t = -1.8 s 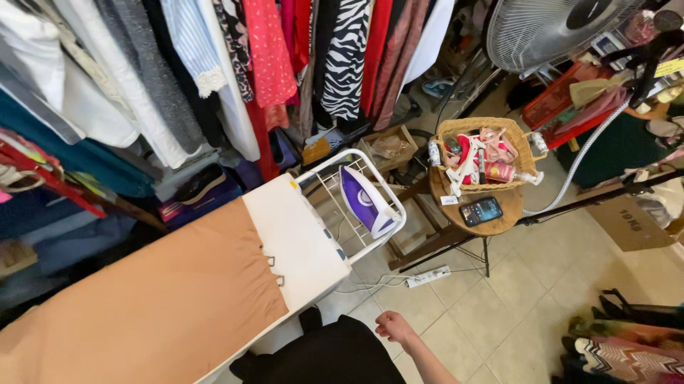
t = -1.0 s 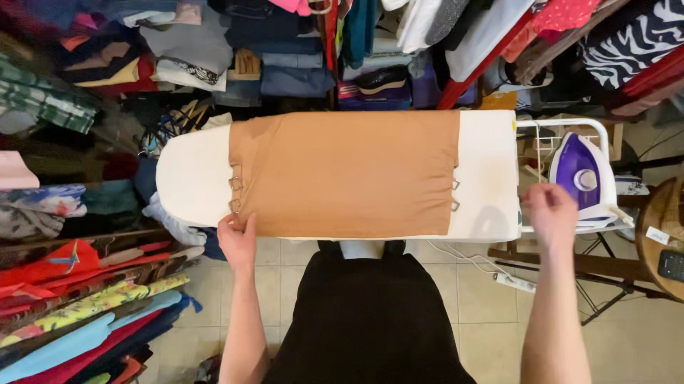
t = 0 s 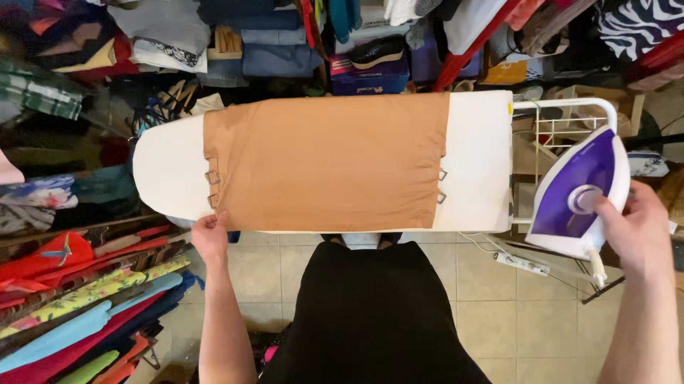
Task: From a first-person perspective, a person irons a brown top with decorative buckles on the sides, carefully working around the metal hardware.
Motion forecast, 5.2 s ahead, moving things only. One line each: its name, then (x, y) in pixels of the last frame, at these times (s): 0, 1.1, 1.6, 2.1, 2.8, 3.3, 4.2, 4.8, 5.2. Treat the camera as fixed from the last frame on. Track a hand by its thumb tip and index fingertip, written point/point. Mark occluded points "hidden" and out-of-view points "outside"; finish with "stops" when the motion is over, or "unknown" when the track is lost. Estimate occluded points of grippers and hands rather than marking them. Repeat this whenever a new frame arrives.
purple and white iron: (580, 196) (398, 188) (387, 184) (399, 178) (399, 171) (395, 176) (401, 156) stops
right hand: (587, 206)/(602, 191) (399, 188)/(421, 163) (387, 180)/(401, 159) (405, 168)/(429, 144) (403, 165)/(417, 146) (402, 164)/(412, 153) (406, 139)/(422, 129) (419, 132)/(438, 124) (407, 136)/(424, 123)

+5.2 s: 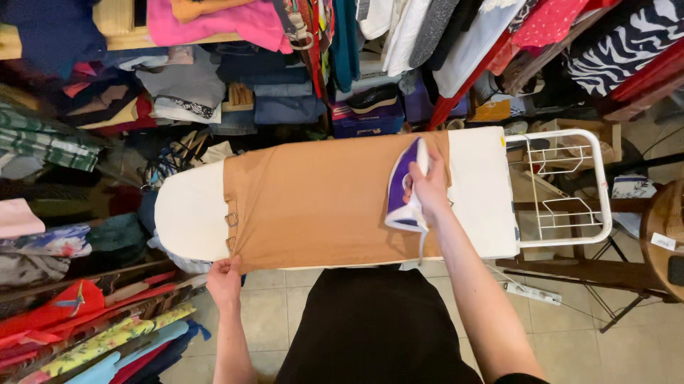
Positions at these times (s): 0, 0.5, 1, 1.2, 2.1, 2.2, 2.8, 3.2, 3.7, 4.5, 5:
purple and white iron: (409, 187) (414, 184) (411, 185) (416, 181) (404, 211) (406, 225) (413, 231) (404, 234) (379, 252) (350, 220) (347, 218)
brown top with buckles: (337, 202) (336, 201) (335, 201) (333, 200) (336, 200) (336, 201) (337, 201) (338, 200) (337, 198) (323, 189) (321, 195)
right hand: (412, 171)/(427, 159) (421, 167)/(436, 158) (414, 169)/(425, 158) (423, 164)/(436, 154) (404, 197)/(412, 182) (405, 215)/(411, 199) (416, 227)/(428, 211) (407, 231)/(414, 213) (384, 251)/(384, 228) (352, 213)/(350, 195) (349, 207)/(347, 192)

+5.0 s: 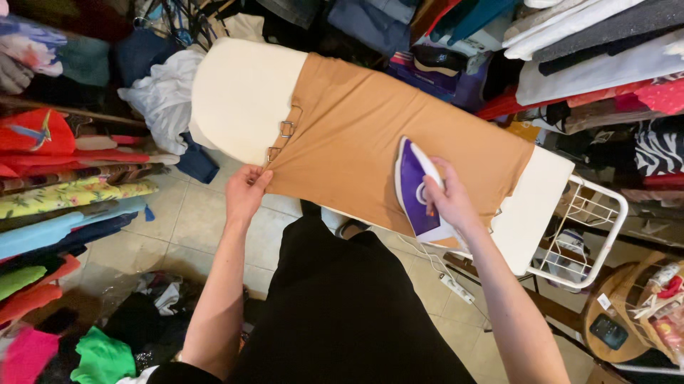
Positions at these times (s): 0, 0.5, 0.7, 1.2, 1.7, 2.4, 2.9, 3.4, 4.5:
purple and white iron: (421, 192) (412, 190) (436, 175) (431, 180) (436, 185) (419, 235) (435, 247) (452, 244) (477, 243)
left hand: (272, 178)/(266, 180) (273, 179)/(266, 180) (274, 179)/(267, 180) (272, 179)/(266, 180) (272, 178)/(266, 180) (269, 178)/(264, 180) (267, 179)/(263, 180) (269, 181)/(270, 189) (267, 187)/(266, 200)
right hand: (431, 183)/(434, 166) (419, 180)/(420, 161) (450, 160)/(455, 148) (442, 169)/(446, 155) (446, 177)/(451, 162) (421, 239)/(422, 215) (442, 244)/(444, 223) (462, 242)/(467, 227) (477, 239)/(480, 220)

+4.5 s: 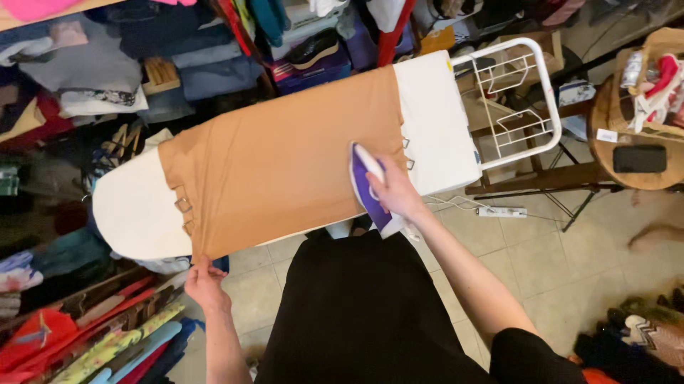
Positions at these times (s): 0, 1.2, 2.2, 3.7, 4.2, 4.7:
purple and white iron: (373, 190) (347, 218) (271, 202) (242, 196) (251, 199) (278, 196)
brown top with buckles: (289, 162) (294, 164) (279, 159) (267, 161) (277, 157) (287, 158)
left hand: (204, 261)/(211, 272) (211, 269)/(213, 280) (207, 225)/(200, 233) (194, 231)/(195, 234) stops
right hand: (366, 187)/(365, 168) (346, 217)/(339, 200) (264, 190)/(258, 176) (234, 195)/(226, 178) (243, 192)/(238, 173) (271, 185)/(266, 168)

